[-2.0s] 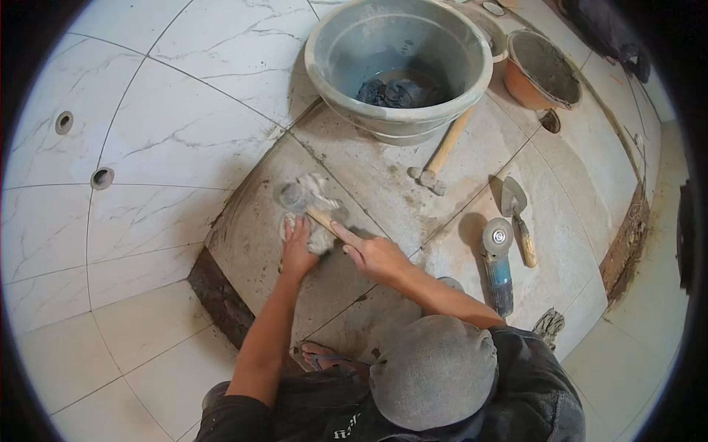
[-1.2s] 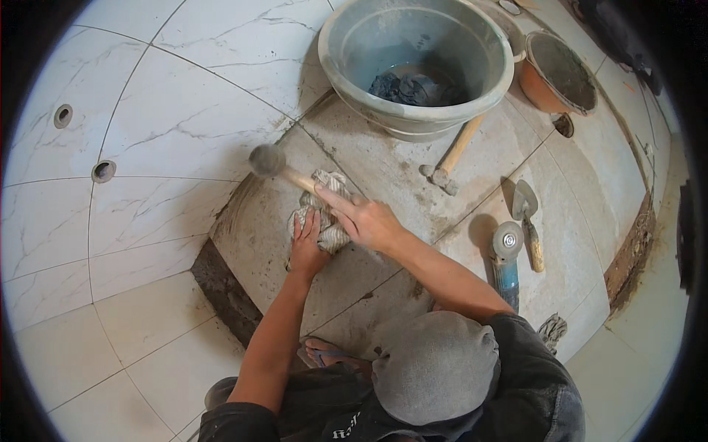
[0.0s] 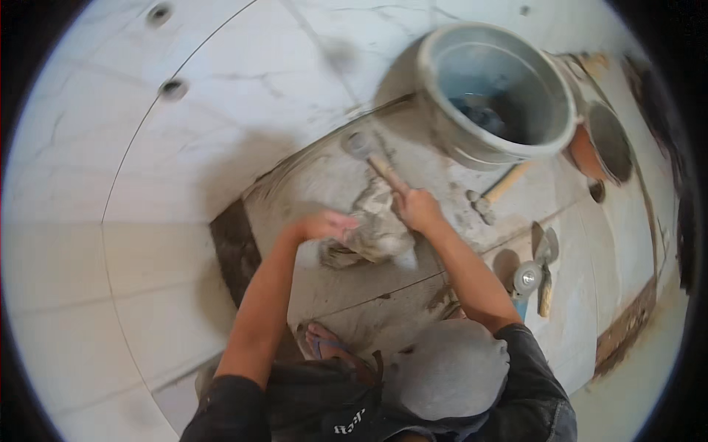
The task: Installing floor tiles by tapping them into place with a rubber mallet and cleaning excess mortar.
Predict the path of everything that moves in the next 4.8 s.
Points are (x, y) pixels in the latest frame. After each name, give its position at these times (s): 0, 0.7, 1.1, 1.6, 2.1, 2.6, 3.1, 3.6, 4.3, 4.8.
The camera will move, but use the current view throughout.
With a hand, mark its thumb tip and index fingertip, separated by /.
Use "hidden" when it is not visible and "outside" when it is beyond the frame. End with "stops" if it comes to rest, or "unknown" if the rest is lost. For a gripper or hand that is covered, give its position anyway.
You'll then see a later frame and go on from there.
rubber mallet with wooden handle: (372, 160) (317, 174) (313, 171) (332, 177) (333, 175) (334, 170) (327, 159) (334, 169) (348, 176) (343, 178)
left hand: (339, 245)/(351, 224) (345, 230)/(321, 204) (342, 231)/(319, 206) (339, 226)/(318, 201) (340, 228)/(318, 203) (340, 227)/(318, 202) (336, 222)/(315, 197) (338, 231)/(318, 206) (341, 225)/(319, 200) (342, 232)/(318, 205)
right hand: (395, 201)/(387, 175) (352, 204)/(338, 179) (354, 206)/(341, 183) (365, 207)/(354, 183) (370, 210)/(359, 184) (372, 209)/(363, 182) (369, 206)/(359, 178) (370, 207)/(360, 181) (377, 211)/(371, 183) (374, 216)/(366, 189)

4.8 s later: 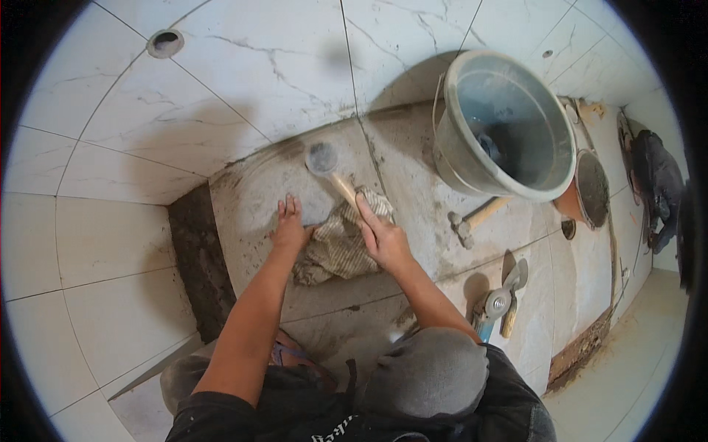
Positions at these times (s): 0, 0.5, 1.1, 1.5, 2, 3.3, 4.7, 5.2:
rubber mallet with wooden handle: (335, 177) (328, 168) (331, 175) (330, 158) (328, 164) (307, 150) (290, 165) (302, 181)
right hand: (360, 222)/(358, 192) (357, 220)/(356, 191) (358, 213)/(354, 184) (362, 207)/(358, 177) (357, 218)/(354, 186) (339, 206)/(348, 197) (332, 207)/(346, 200) (342, 214)/(355, 208)

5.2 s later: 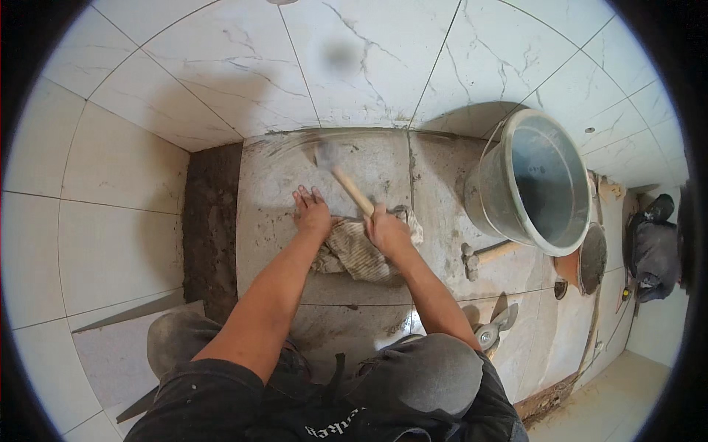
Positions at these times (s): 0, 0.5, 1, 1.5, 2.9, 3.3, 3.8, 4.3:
rubber mallet with wooden handle: (337, 172) (337, 173) (319, 190) (314, 170) (355, 190) (381, 191) (337, 206) (346, 180)
left hand: (340, 216)/(312, 184) (329, 243)/(315, 199) (305, 268)/(297, 219) (300, 269)/(294, 222) (248, 294)/(235, 291) (249, 295)/(240, 289) (245, 296)/(235, 293) (241, 296)/(231, 291)
right hand: (366, 215)/(378, 214) (358, 210)/(370, 208) (353, 225)/(363, 217) (350, 236)/(362, 226) (357, 246)/(370, 239) (375, 241)/(383, 232) (373, 251)/(384, 245) (367, 234)/(380, 222)

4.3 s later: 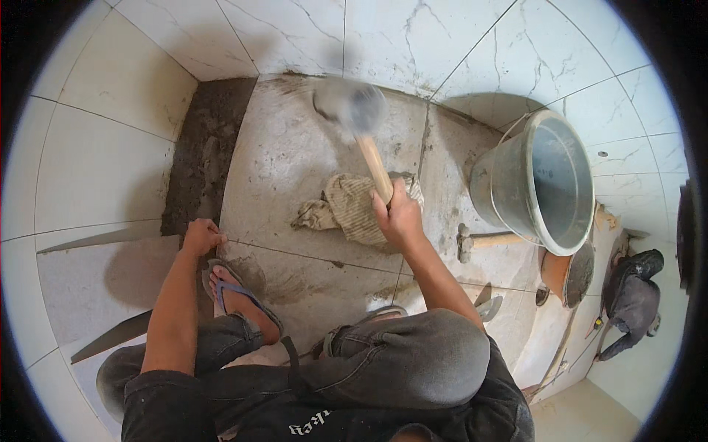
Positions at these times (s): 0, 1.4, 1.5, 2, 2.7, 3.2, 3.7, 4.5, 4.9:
rubber mallet with wooden handle: (364, 136) (385, 160) (367, 160) (387, 152) (370, 160) (348, 175) (313, 176) (287, 146) (279, 143)
right hand: (373, 194)/(388, 186) (388, 208)/(402, 207) (388, 217)/(402, 215) (389, 205)/(404, 203) (390, 216)/(404, 211) (364, 207)/(373, 200) (361, 225)/(369, 216) (330, 197)/(342, 189) (322, 191)/(335, 188)

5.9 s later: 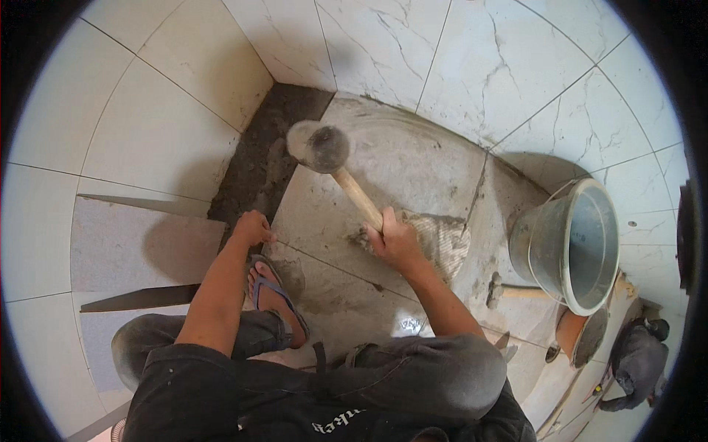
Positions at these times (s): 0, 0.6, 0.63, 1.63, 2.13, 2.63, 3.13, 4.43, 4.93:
rubber mallet with wooden handle: (338, 172) (330, 200) (326, 195) (388, 114) (417, 139) (403, 143) (417, 181) (410, 216) (409, 216)
left hand: (272, 240)/(263, 233) (274, 239)/(264, 233) (275, 239)/(264, 233) (273, 238)/(261, 231) (274, 239)/(265, 233) (268, 239)/(259, 231) (308, 188)/(302, 183) (363, 197)/(374, 155) (362, 196)/(373, 161)
right hand: (369, 226)/(380, 215) (373, 244)/(382, 235) (376, 246)/(384, 237) (395, 190)/(406, 186) (416, 199)/(429, 196) (418, 213)/(431, 212) (401, 238)/(408, 232) (393, 271)/(403, 270) (390, 273)/(402, 270)

